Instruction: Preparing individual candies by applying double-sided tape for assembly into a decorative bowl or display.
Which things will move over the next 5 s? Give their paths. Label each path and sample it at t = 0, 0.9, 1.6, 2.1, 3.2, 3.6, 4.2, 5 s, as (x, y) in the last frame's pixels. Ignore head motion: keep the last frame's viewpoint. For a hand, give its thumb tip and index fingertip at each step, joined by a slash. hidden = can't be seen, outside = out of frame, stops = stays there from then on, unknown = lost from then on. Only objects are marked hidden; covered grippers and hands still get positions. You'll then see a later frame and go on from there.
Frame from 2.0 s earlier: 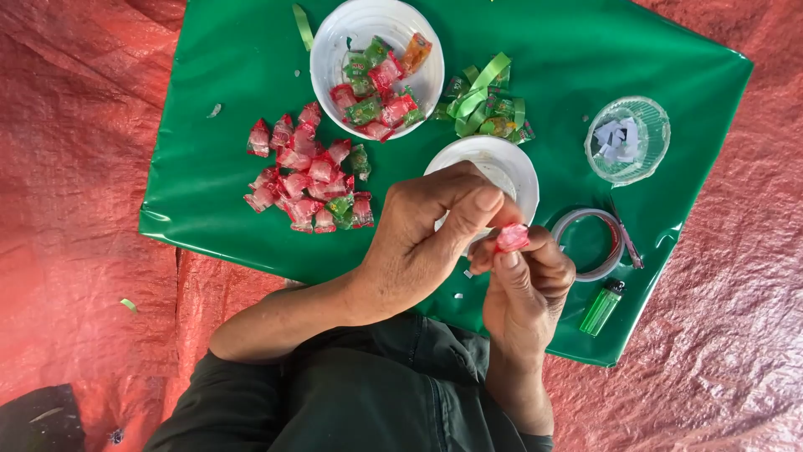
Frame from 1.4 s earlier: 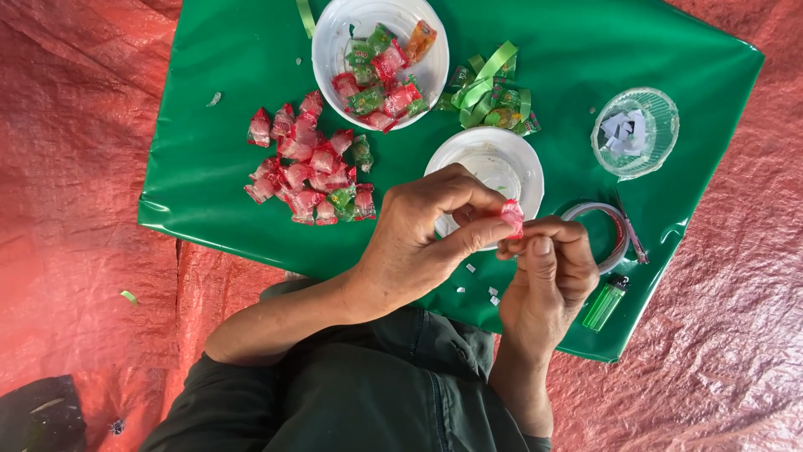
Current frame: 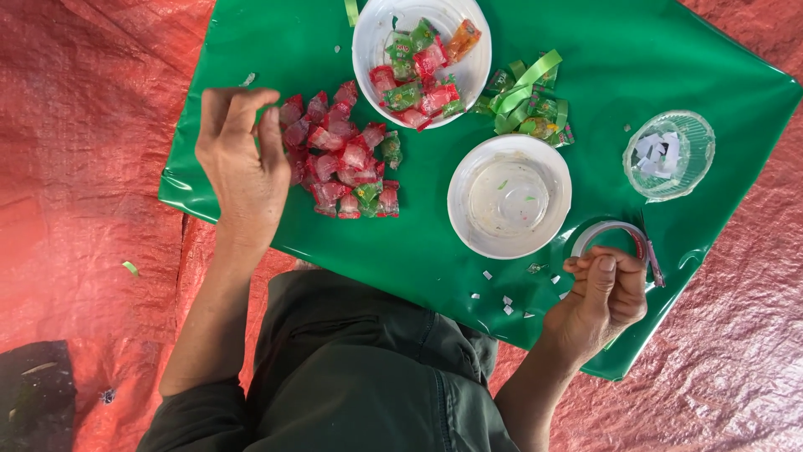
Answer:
red wrapped candy: (438, 99) (434, 79) (448, 158) (435, 156) (530, 236) (518, 266) (556, 267) (554, 273)
green wrapped candy: hidden hidden (485, 142) hidden (452, 86) stops
left hand: (330, 113)/(332, 117) (434, 91)/(430, 78) (438, 162)/(452, 141) (434, 172)/(439, 142) (520, 241)/(517, 234) (518, 251)/(526, 251) (531, 272)/(546, 257) (539, 283)/(546, 269)
right hand: (608, 254)/(597, 252) (614, 267)/(605, 268) (463, 166)/(471, 126) (436, 115)/(433, 60) (541, 238)/(537, 230) (553, 261)/(543, 256) (590, 256)/(576, 251) (570, 277)/(571, 268)

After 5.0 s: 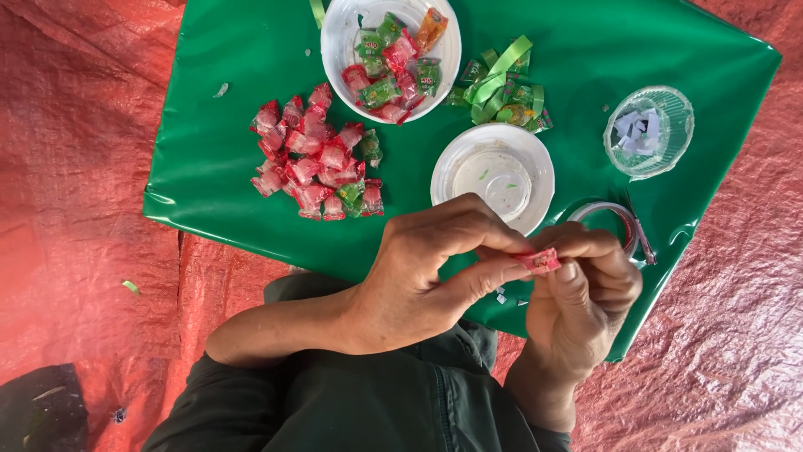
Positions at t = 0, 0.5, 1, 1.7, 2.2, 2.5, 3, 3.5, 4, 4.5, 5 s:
red wrapped candy: (538, 261) (540, 275) (534, 274) (534, 279) (527, 298) (542, 297) (537, 272) (537, 280) (536, 284) (547, 285) (536, 278)
left hand: (524, 273)/(530, 258) (522, 280)/(530, 271) (515, 263)/(521, 272) (540, 291)/(539, 295) (538, 295)/(537, 319) (532, 295)/(545, 278) (518, 300)/(540, 264) (524, 282)/(532, 275) (529, 279)/(536, 270) (542, 279)/(550, 274) (533, 289)/(542, 269)
right hand: (558, 263)/(559, 254) (541, 271)/(540, 267) (522, 287)/(539, 267) (527, 306)/(582, 321) (528, 322)/(582, 333) (540, 296)/(566, 287) (539, 284)/(552, 266) (525, 296)/(550, 276) (519, 291)/(547, 288) (536, 293)/(561, 294) (525, 285)/(553, 281)

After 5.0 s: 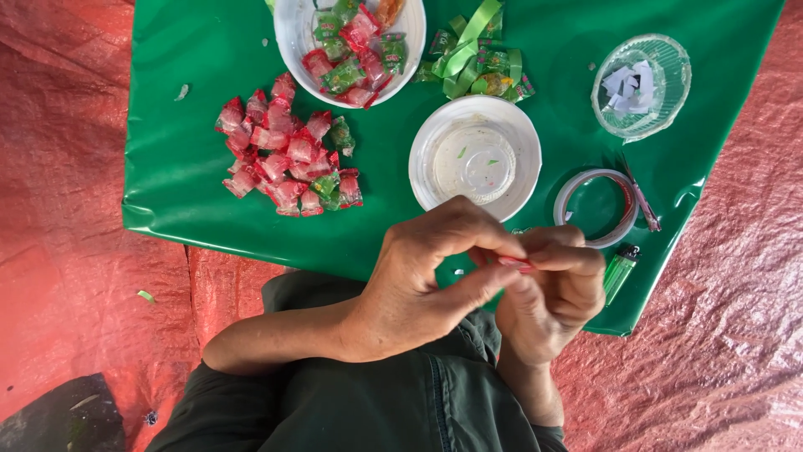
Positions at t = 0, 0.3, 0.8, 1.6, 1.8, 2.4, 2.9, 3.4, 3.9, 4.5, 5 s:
red wrapped candy: (517, 264) (493, 265) (429, 225) (465, 236) (471, 240) (504, 271) (484, 260) (481, 256) (479, 252) (494, 266) (489, 271)
roll of double-sided tape: (596, 208) (596, 208) (596, 208) (604, 219) (644, 236) (607, 258) (574, 249) (575, 258) (575, 229) (543, 235) (546, 230)
pink thread snips: (642, 197) (642, 197) (642, 197) (648, 183) (666, 181) (668, 223) (699, 254) (672, 281) (678, 306) (591, 307) (566, 310)
left hand: (512, 277)/(517, 256) (477, 266)/(485, 262) (425, 212)/(439, 201) (489, 242)/(492, 237) (498, 247)/(499, 242) (544, 302)/(557, 267) (519, 292)/(537, 269) (500, 233)/(520, 226) (496, 220)/(510, 225) (525, 287)/(543, 246) (527, 283)/(544, 234)
right hand: (510, 270)/(539, 264) (488, 268)/(499, 267) (678, 245)/(692, 246) (623, 207)/(639, 205) (636, 218)/(648, 204) (602, 232)/(636, 241) (641, 259)/(675, 244) (584, 320)/(611, 261) (616, 292)/(635, 282) (521, 276)/(537, 277) (508, 284)/(520, 284)

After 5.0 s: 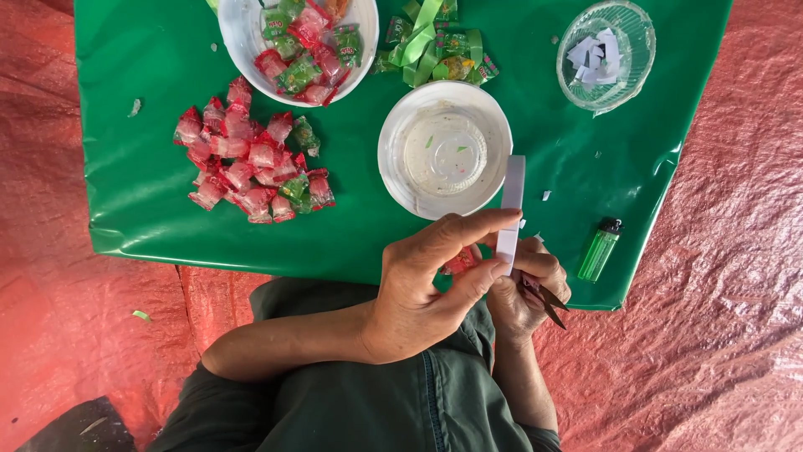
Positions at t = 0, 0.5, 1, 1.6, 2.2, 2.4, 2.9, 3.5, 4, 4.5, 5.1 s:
red wrapped candy: (460, 261) (457, 253) (454, 245) (459, 229) (468, 228) (468, 228) (472, 232) (481, 233) (496, 239) (485, 244) (481, 274)
roll of double-sided tape: (511, 215) (503, 204) (498, 209) (496, 217) (504, 218) (505, 219) (505, 222) (517, 228) (552, 223) (568, 190) (562, 187)
pink thread snips: (541, 295) (526, 278) (528, 277) (562, 242) (556, 237) (556, 238) (558, 242) (599, 262) (594, 205) (601, 158) (602, 160)
small white piece of tape: hidden hidden hidden hidden hidden hidden hidden (551, 197) hidden hidden (565, 223)
left hand: (502, 270)/(510, 218) (498, 255)/(512, 234) (498, 243)/(509, 210) (499, 238)/(512, 217) (509, 240)/(525, 221) (511, 239)/(526, 220) (510, 245)/(530, 223) (519, 247)/(542, 222) (541, 267)/(553, 169) (498, 264)/(534, 176) (490, 304)/(545, 225)
right hand: (490, 271)/(505, 269) (480, 271)/(497, 267) (476, 269)/(493, 266) (540, 245)/(564, 231) (529, 245)/(553, 226) (529, 247)/(554, 229) (531, 249)/(557, 237) (560, 280)/(600, 246) (558, 204)/(569, 195) (579, 186)/(612, 152) (564, 242)/(580, 215)

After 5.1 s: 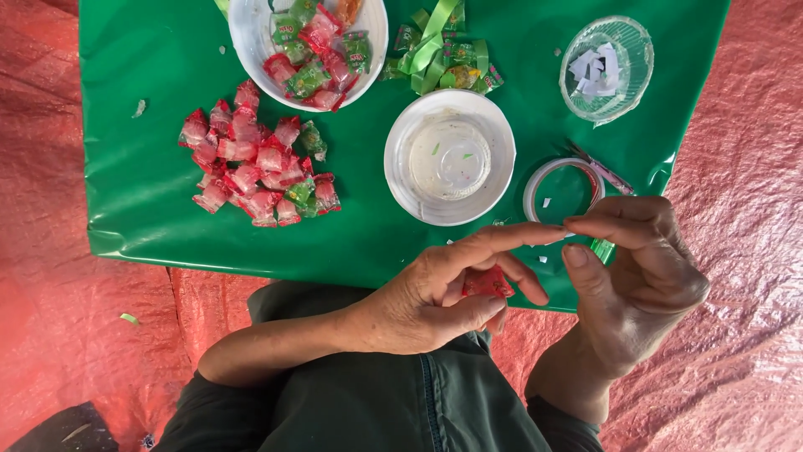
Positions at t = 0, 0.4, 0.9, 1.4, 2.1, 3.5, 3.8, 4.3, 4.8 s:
red wrapped candy: (487, 282) (486, 279) (491, 251) (485, 247) (486, 240) (515, 249) (510, 250) (503, 253) (499, 253)
small white piece of tape: (568, 234) (565, 233) (577, 247) (570, 268) (569, 265) (514, 259) (512, 260) hidden hidden
left hand: (495, 312)/(550, 235) (492, 301)/(547, 234) (502, 275)/(498, 227) (496, 269)/(495, 234) (500, 259)/(494, 230) (503, 261)/(519, 237) (498, 271)/(518, 235) (497, 269)/(511, 238) (494, 269)/(505, 243)
right hand: (567, 252)/(582, 226) (553, 245)/(572, 237) (585, 253)/(597, 249) (577, 273)/(580, 266) (573, 268)/(575, 266) (521, 263)/(531, 266) (519, 266)/(531, 267) (511, 268)/(521, 267) (524, 263)/(531, 268)

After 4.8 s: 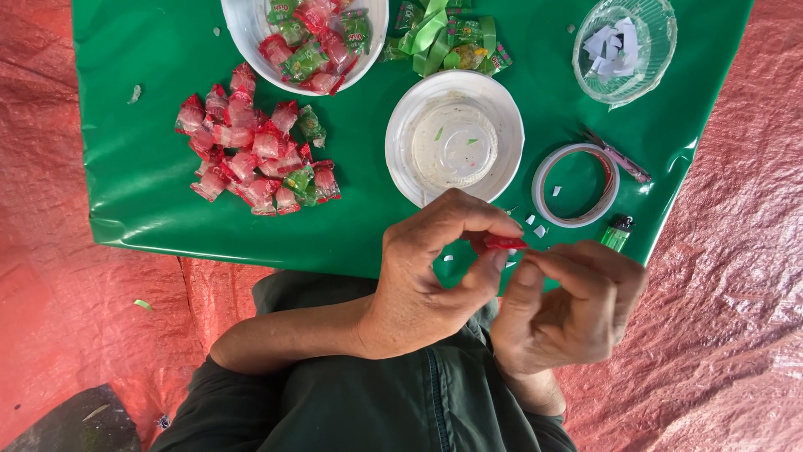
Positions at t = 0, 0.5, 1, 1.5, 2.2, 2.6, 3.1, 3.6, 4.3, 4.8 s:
red wrapped candy: (503, 242) (502, 241) (519, 248) (554, 244) (592, 258) (549, 244) (528, 230) (532, 223) (593, 222) (567, 235)
small white piece of tape: hidden hidden (513, 248) hidden hidden (544, 249) (531, 234) (559, 229) (598, 222) (576, 236)
left hand: (498, 259)/(510, 232) (503, 259)/(511, 237) (508, 233)/(518, 244) (564, 262)/(574, 251) (596, 262)/(600, 256) (542, 245)/(553, 243) (530, 258)/(536, 229) (543, 251)/(547, 229) (572, 264)/(586, 162) (548, 253)/(568, 221)
right hand: (530, 253)/(537, 258) (491, 256)/(511, 245) (497, 254)/(517, 249) (531, 254)/(555, 251) (562, 261)/(582, 254) (530, 253)/(547, 241) (521, 243)/(535, 234) (530, 242)/(535, 239) (584, 241)/(580, 229) (572, 248)/(599, 225)

